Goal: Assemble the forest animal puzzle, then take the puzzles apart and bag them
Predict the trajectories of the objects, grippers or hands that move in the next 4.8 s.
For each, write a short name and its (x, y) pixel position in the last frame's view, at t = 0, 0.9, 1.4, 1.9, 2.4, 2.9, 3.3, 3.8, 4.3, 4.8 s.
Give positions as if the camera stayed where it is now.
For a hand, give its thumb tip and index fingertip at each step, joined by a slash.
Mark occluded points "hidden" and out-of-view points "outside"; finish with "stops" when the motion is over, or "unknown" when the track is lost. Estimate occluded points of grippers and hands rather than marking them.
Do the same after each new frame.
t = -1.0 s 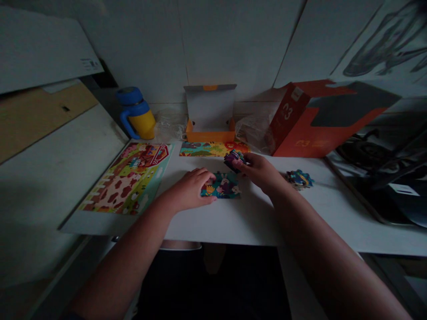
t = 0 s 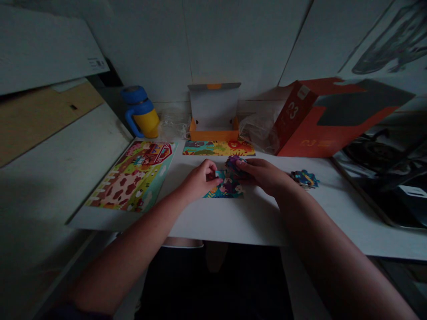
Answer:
purple-topped stack of puzzle pieces: (236, 165) (227, 168) (243, 162) (244, 158) (244, 156) (239, 156) (225, 172) (223, 174) (226, 173) (234, 166)
teal forest puzzle section: (225, 188) (225, 188) (226, 188) (225, 197) (220, 200) (220, 200) (220, 200) (220, 200) (220, 200) (217, 192)
left hand: (222, 182)/(215, 173) (218, 171)/(223, 166) (231, 197)/(230, 180) (230, 200)/(225, 183) (231, 199)/(227, 181) (216, 170)/(221, 164) (211, 173)/(220, 163) (207, 171)/(214, 162) (209, 169)/(212, 162) (210, 201)/(211, 184)
right hand: (234, 163)/(233, 167) (224, 172)/(224, 162) (237, 166)/(243, 158) (236, 160)/(242, 155) (238, 157)/(244, 152) (236, 160)/(238, 153) (225, 180)/(223, 165) (223, 184)/(220, 167) (223, 180)/(223, 166) (229, 171)/(232, 160)

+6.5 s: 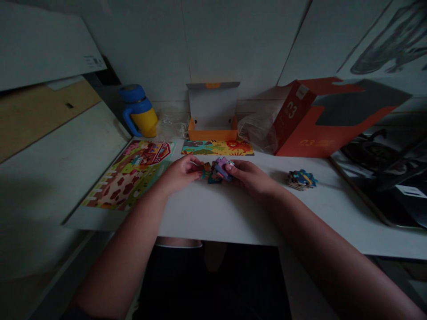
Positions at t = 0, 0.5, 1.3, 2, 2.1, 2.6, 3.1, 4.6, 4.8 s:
purple-topped stack of puzzle pieces: (223, 169) (221, 169) (233, 159) (220, 175) (220, 174) (238, 158) (230, 177) (220, 171) (221, 170)
left hand: (203, 174)/(201, 166) (216, 178)/(210, 167) (215, 186)/(212, 173) (207, 174)/(212, 167) (206, 175)/(213, 167) (224, 182)/(219, 169) (220, 181)/(218, 171) (214, 161)/(217, 162) (217, 163)/(222, 161)
right hand: (225, 166)/(218, 170) (223, 169)/(217, 167) (233, 157)/(229, 158) (218, 184)/(217, 169) (218, 183)/(217, 166) (235, 159)/(236, 152) (232, 186)/(227, 172) (214, 180)/(218, 164) (213, 179)/(219, 164)

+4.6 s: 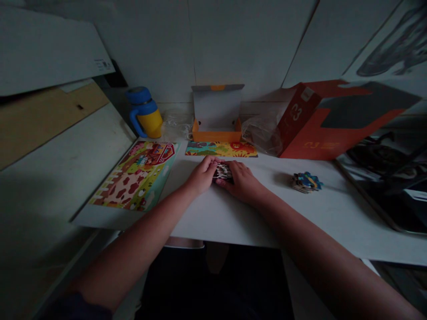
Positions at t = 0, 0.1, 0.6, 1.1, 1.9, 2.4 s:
left hand: (217, 163)/(220, 163) (221, 164)/(225, 162) (219, 164)/(222, 160) (220, 162)/(224, 161) (228, 184)/(220, 159) (226, 177)/(218, 159)

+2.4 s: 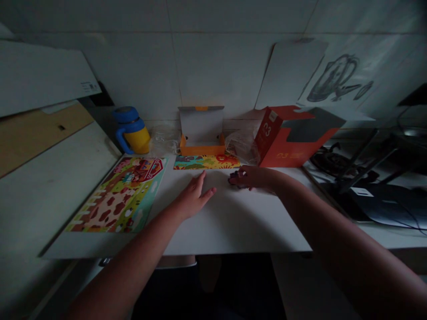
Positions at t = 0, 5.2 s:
clear plastic bag: (242, 146) (252, 131)
left hand: (215, 190)/(206, 172) (237, 125)/(238, 127)

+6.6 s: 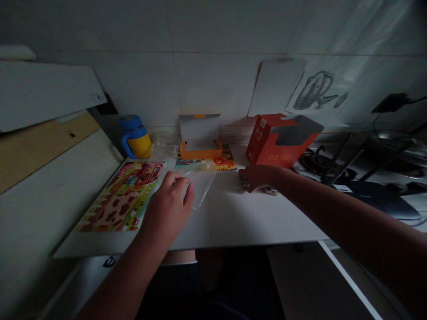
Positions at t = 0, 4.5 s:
purple-topped stack of puzzle pieces: (245, 180) (207, 207)
clear plastic bag: (198, 182) (229, 217)
left hand: (191, 185)/(191, 184) (215, 226)/(211, 198)
right hand: (251, 192)/(241, 180) (216, 219)/(207, 205)

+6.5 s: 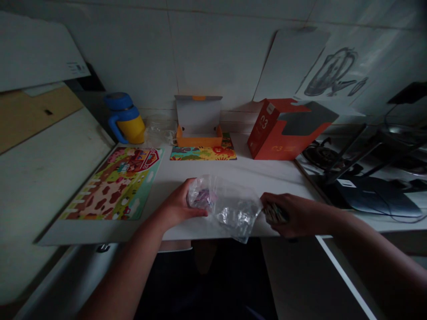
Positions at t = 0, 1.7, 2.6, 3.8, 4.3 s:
purple-topped stack of puzzle pieces: (199, 196) hidden (191, 190) (199, 189) (203, 189)
blue-topped stack of puzzle pieces: (275, 212) (205, 193) (211, 196) (219, 191) (222, 192)
clear plastic bag: (225, 207) (212, 195) (223, 196) (213, 171) (216, 174)
right hand: (278, 228)/(263, 213) (207, 212)/(198, 185) (249, 207)/(246, 205) (225, 168)/(225, 173) (227, 178)/(226, 174)

